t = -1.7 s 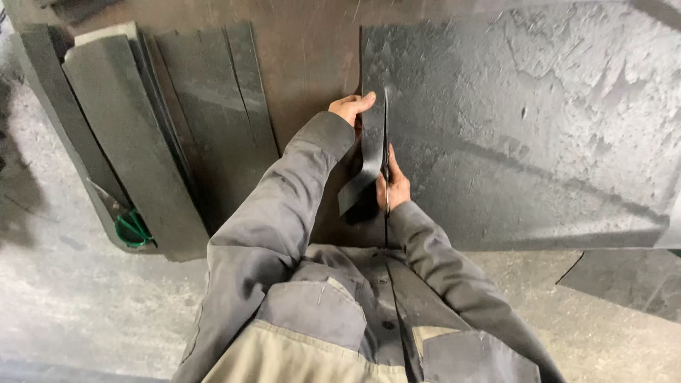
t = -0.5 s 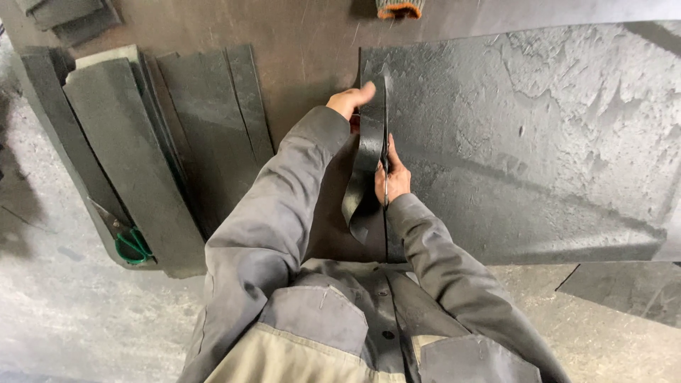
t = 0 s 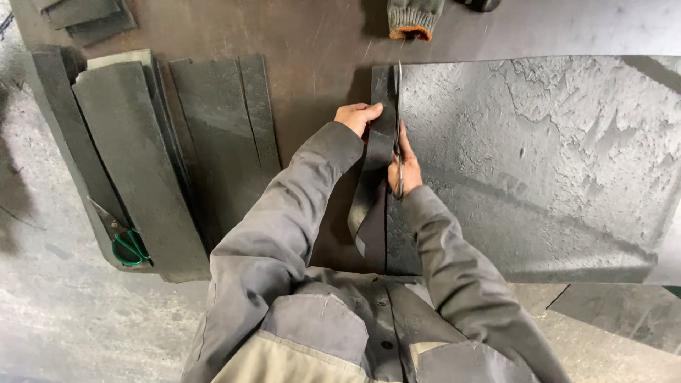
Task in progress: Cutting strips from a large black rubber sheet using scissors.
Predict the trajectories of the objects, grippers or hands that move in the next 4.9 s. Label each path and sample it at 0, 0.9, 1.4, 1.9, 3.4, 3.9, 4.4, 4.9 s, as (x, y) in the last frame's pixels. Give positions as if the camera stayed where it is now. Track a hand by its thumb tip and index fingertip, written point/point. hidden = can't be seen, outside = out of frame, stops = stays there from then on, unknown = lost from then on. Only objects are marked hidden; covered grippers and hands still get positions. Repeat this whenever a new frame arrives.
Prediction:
dark metal scissors: (399, 133) (396, 134) (397, 136) (388, 179) (298, 189) (306, 188) (368, 236) (430, 281)
narrow black rubber strip: (378, 154) (375, 153) (368, 171) (337, 181) (271, 191) (273, 208) (299, 213) (299, 213)
left hand: (379, 105)/(383, 111) (379, 109)/(383, 114) (364, 205)/(360, 188) (313, 221)/(310, 214) (302, 263)/(290, 244) (315, 300)/(303, 265) (325, 303)/(321, 270) (382, 243)/(372, 233)
right hand: (390, 151)/(400, 120) (385, 147)/(393, 119) (384, 156)/(394, 129) (376, 196)/(391, 179) (286, 202)/(297, 185) (291, 200)/(305, 182) (358, 247)/(371, 229) (421, 294)/(425, 275)

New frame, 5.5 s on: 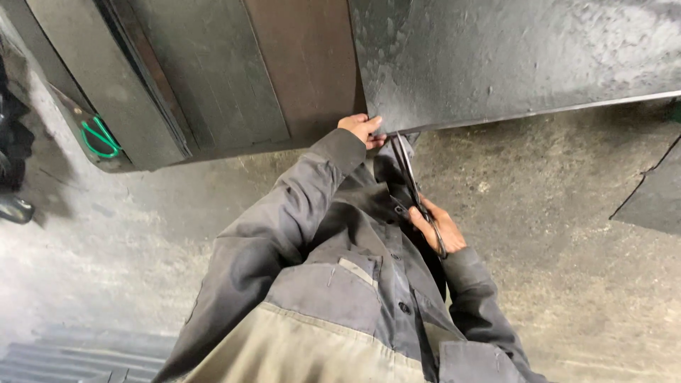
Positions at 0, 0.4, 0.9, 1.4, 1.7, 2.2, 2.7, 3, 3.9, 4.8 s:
dark metal scissors: (416, 194) (402, 161) (402, 154) (403, 166) (397, 153) (395, 155) (396, 156) (394, 156) (391, 162) (384, 138)
large black rubber sheet: (521, 37) (512, 39) (511, 30) (514, 23) (508, 30) (506, 29) (507, 29) (508, 28) (508, 23) (513, 9)
left hand: (379, 118)/(377, 118) (380, 116)/(381, 118) (383, 117)/(386, 119) (384, 129)/(381, 132) (377, 118)/(381, 119) (376, 118)/(380, 121) (376, 119)/(378, 123) (375, 121)/(377, 124) (375, 119)/(378, 121) (368, 117)/(371, 121)
right hand: (410, 213)/(415, 194) (391, 178)/(399, 163) (391, 171)/(398, 154) (394, 181)/(400, 162) (389, 169)/(393, 154) (385, 171)/(393, 154) (386, 172)/(393, 154) (386, 169)/(390, 154) (380, 174)/(385, 161) (374, 151)/(387, 123)

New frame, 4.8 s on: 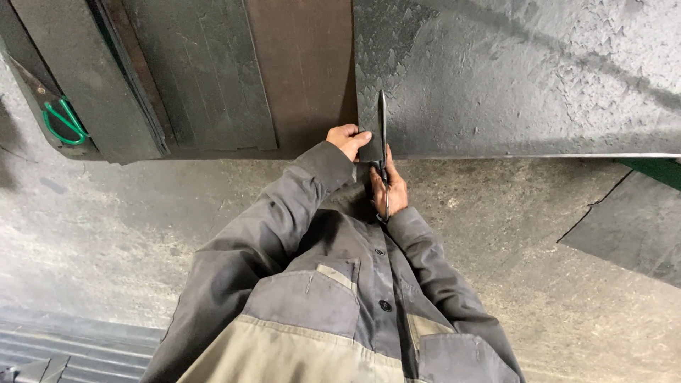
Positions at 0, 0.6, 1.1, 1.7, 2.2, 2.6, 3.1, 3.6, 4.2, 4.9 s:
dark metal scissors: (383, 157) (389, 157) (396, 139) (392, 145) (400, 131) (395, 119) (390, 124) (400, 105) (397, 97) (406, 78)
large black rubber sheet: (521, 51) (528, 45) (541, 54) (540, 60) (554, 59) (552, 59) (551, 60) (556, 58) (556, 59) (563, 61)
narrow black rubber strip: (369, 133) (376, 131) (383, 133) (379, 130) (386, 127) (382, 128) (376, 124) (383, 110) (382, 101) (390, 81)
left hand: (368, 133)/(370, 137) (375, 117)/(375, 121) (380, 127)/(382, 136) (381, 122)/(379, 126) (381, 111)/(386, 117) (379, 117)/(384, 123) (379, 106)/(379, 112) (379, 85)/(384, 92) (380, 88)/(385, 93) (383, 46)/(384, 59)
right hand: (373, 170)/(387, 143) (379, 169)/(393, 143) (383, 163)/(397, 133) (384, 165)/(397, 136) (383, 154)/(400, 122) (378, 146)/(399, 114) (378, 148)/(397, 119) (394, 136)/(406, 94) (395, 128)/(402, 87) (396, 103)/(411, 67)

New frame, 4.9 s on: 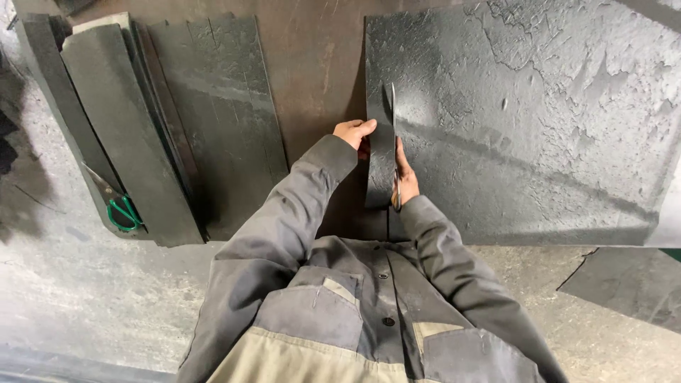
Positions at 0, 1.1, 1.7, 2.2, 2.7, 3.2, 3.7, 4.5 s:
dark metal scissors: (395, 147) (402, 145) (404, 117) (400, 121) (405, 88) (400, 83) (399, 92) (389, 142)
large black rubber sheet: (532, 126) (549, 129) (545, 124) (551, 122) (545, 124) stops
narrow black rubber strip: (381, 149) (393, 140) (394, 128) (387, 124) (390, 106) (383, 101) (378, 112) (332, 167)
left hand: (373, 121)/(375, 130) (383, 92)/(387, 99) (384, 98)/(389, 105) (381, 56)/(386, 73) (383, 66)/(385, 76) (380, 65)/(385, 73) (377, 148)/(379, 143) (338, 198)/(337, 187)
right hand: (387, 168)/(398, 137) (387, 168)/(406, 138) (388, 138)/(405, 110) (385, 140)/(403, 111) (387, 113)/(408, 79) (384, 104)/(404, 75) (393, 111)/(405, 77) (378, 159)/(395, 135)

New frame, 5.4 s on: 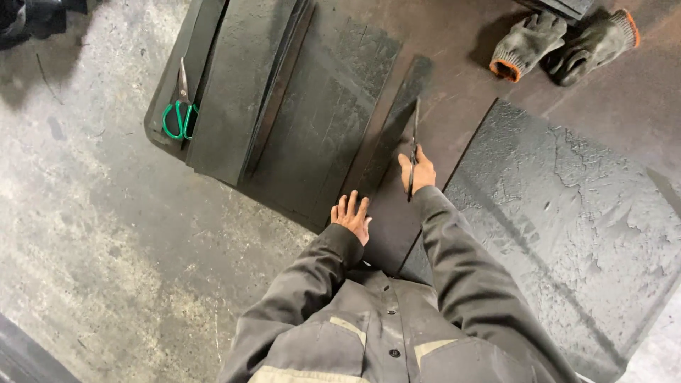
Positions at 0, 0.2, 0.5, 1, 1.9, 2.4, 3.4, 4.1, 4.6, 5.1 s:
dark metal scissors: (414, 149) (409, 146) (403, 160) (405, 166) (424, 287) (440, 308) (436, 295) (439, 291) stops
large black rubber sheet: (553, 239) (553, 239) (553, 239) (553, 239) (553, 239) (552, 241) (539, 259) (544, 255) stops
narrow black rubber strip: (387, 138) (380, 144) (379, 145) (386, 149) (406, 174) stops
left hand: (368, 219)/(366, 197) (365, 217)/(360, 198) (360, 215)/(356, 196) (360, 234)/(355, 205) (368, 253)/(370, 227) (421, 236)/(411, 229) (436, 250)/(432, 248) stops
right hand: (401, 155)/(421, 145) (397, 149)/(414, 139) (390, 167)/(407, 155) (393, 171)/(410, 161) (415, 297)/(423, 287) (433, 317)/(438, 304) (431, 305)/(431, 291) (433, 300)/(433, 286) stops

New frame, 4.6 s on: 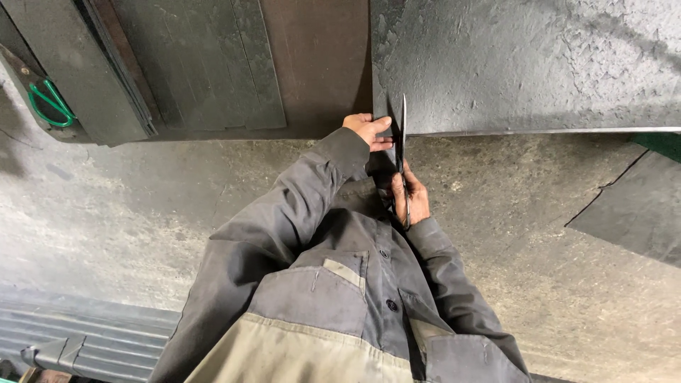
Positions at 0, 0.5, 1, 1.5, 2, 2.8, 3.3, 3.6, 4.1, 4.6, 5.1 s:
dark metal scissors: (403, 162) (402, 162) (397, 162) (397, 168) (401, 142) (398, 144) (402, 114) (399, 117) (408, 134) (409, 112) (406, 115)
large black rubber sheet: (532, 40) (532, 41) (534, 36) (541, 35) (542, 33) (550, 28) (554, 29) (558, 29) (559, 20) (572, 60) (573, 54)
left hand: (388, 120)/(389, 121) (386, 120)/(386, 121) (387, 120)/(387, 121) (387, 111)/(383, 113) (383, 113)/(387, 119) (380, 85)/(385, 94) (383, 97)/(387, 105) (383, 100)/(387, 106) (388, 89)/(389, 99) (389, 101)/(391, 108) (386, 112)/(389, 116)
right hand: (395, 177)/(400, 160) (393, 176)/(396, 159) (387, 174)/(393, 159) (385, 182)/(394, 164) (386, 151)/(394, 140) (385, 157)/(409, 129) (389, 133)/(408, 101) (393, 138)/(408, 102) (397, 153)/(413, 119) (391, 134)/(414, 100) (392, 139)/(415, 104)

